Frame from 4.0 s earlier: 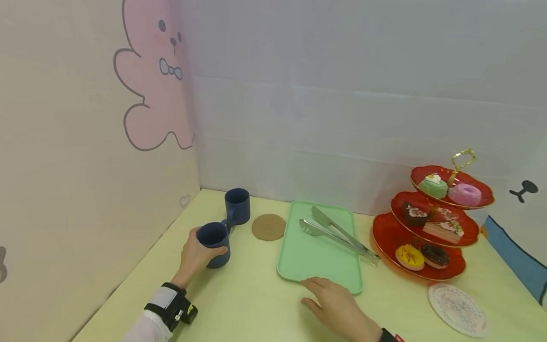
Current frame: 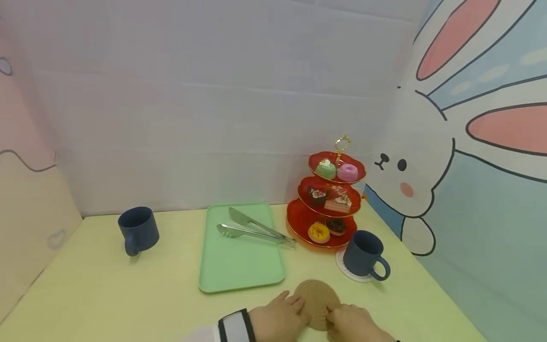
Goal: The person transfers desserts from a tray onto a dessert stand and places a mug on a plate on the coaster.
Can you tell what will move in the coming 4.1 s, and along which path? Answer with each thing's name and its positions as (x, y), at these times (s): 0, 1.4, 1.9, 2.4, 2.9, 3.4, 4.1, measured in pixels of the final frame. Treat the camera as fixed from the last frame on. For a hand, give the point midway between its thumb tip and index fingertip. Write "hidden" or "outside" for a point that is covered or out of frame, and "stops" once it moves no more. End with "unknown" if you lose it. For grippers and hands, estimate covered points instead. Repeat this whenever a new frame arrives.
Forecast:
round brown coaster: (317, 303) (316, 264) (316, 264) (316, 264) (316, 264) (316, 264) hidden
dark blue mug: (138, 229) (138, 229) (139, 227) (150, 228) (183, 264) (214, 279) (302, 250)
left hand: (304, 331) (120, 238) (142, 228) (157, 229) (197, 261) (218, 276) (230, 287)

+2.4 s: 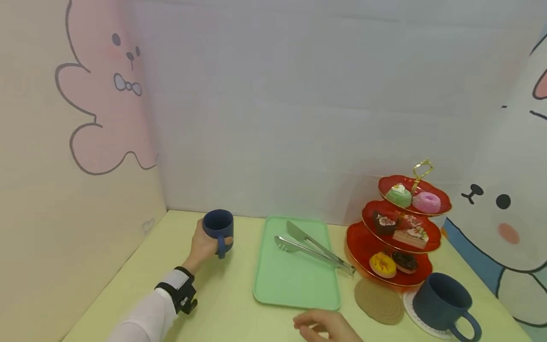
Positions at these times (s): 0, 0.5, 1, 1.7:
dark blue mug: (219, 230) (249, 272) (276, 294) (368, 282)
left hand: (220, 230) (253, 268) (272, 288) (284, 303)

